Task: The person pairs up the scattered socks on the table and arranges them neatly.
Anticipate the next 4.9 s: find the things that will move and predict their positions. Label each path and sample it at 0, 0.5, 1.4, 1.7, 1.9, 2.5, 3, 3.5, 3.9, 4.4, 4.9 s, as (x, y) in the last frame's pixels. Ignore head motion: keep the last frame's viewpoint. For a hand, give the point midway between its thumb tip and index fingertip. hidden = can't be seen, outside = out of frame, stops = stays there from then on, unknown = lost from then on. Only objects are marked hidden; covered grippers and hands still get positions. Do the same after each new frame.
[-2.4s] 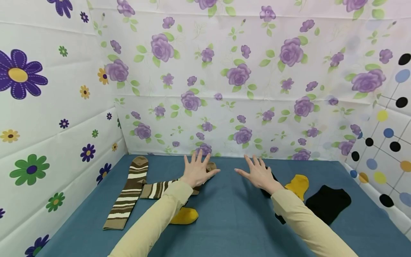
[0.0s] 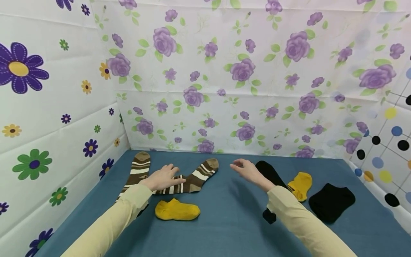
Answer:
left hand: (181, 175) (180, 184) (172, 195) (171, 198) (170, 200) (167, 203) (166, 205) (165, 205) (165, 205) (165, 204) (163, 201)
right hand: (229, 163) (224, 166) (214, 176) (210, 180) (208, 183) (201, 191) (196, 196) (192, 201) (192, 206) (192, 210) (193, 201)

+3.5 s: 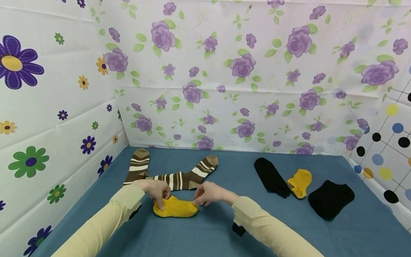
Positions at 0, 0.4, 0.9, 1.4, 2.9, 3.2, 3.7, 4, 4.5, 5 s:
yellow ankle sock: (176, 208) (175, 208) (175, 208) (177, 202) (191, 190) (195, 189) (200, 187) (202, 186) (206, 185) (212, 183)
left hand: (164, 202) (164, 202) (164, 202) (163, 199) (178, 187) (182, 186) (187, 184) (189, 183) (193, 182) (198, 178)
right hand: (192, 199) (191, 203) (191, 207) (193, 198) (207, 186) (210, 184) (215, 182) (216, 181) (220, 181) (225, 179)

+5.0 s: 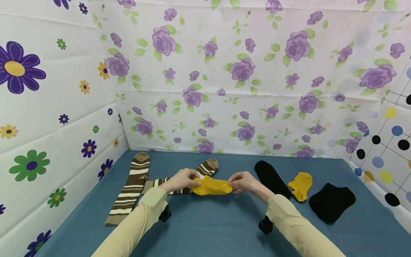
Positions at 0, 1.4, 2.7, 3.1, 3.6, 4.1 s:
yellow ankle sock: (212, 186) (223, 187) (234, 194) (235, 195) stops
left hand: (199, 181) (209, 182) (220, 188) stops
right hand: (225, 182) (236, 181) (246, 187) stops

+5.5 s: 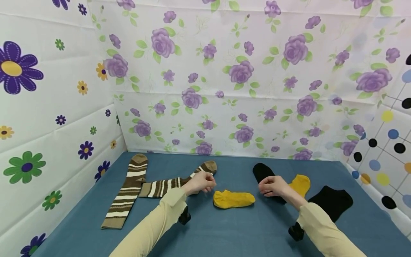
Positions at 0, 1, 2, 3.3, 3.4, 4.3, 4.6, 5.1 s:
left hand: (213, 183) (223, 179) (239, 180) (260, 187) (261, 188) (278, 194) (283, 194) (287, 197)
right hand: (255, 184) (266, 178) (277, 171) (291, 172) (292, 171) (299, 171) stops

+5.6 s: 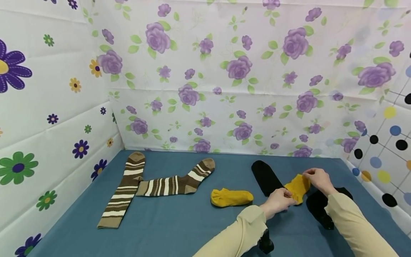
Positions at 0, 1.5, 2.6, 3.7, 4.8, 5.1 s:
yellow ankle sock: (298, 188) (298, 190) (298, 192) (299, 192) (292, 185) (287, 184)
left hand: (290, 197) (288, 195) (287, 196) (284, 195) (274, 183) (270, 181)
right hand: (298, 173) (301, 179) (298, 179) (297, 179) (293, 173) (290, 171)

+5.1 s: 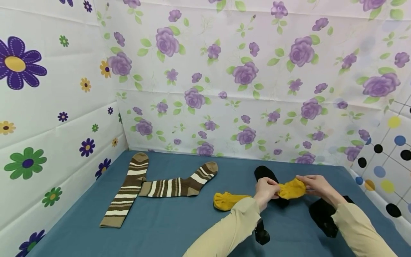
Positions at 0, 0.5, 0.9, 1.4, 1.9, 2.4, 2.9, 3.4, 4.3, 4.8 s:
yellow ankle sock: (292, 189) (287, 188) (283, 189) (278, 189) (272, 188) (269, 188) (266, 188) (266, 188) (258, 187) (253, 188)
left hand: (274, 185) (269, 184) (264, 184) (260, 183) (255, 181) (251, 182) (249, 181) (249, 181) (241, 179) (236, 179)
right hand: (293, 177) (289, 176) (285, 177) (280, 178) (275, 177) (271, 176) (268, 176) (268, 175) (261, 174) (256, 174)

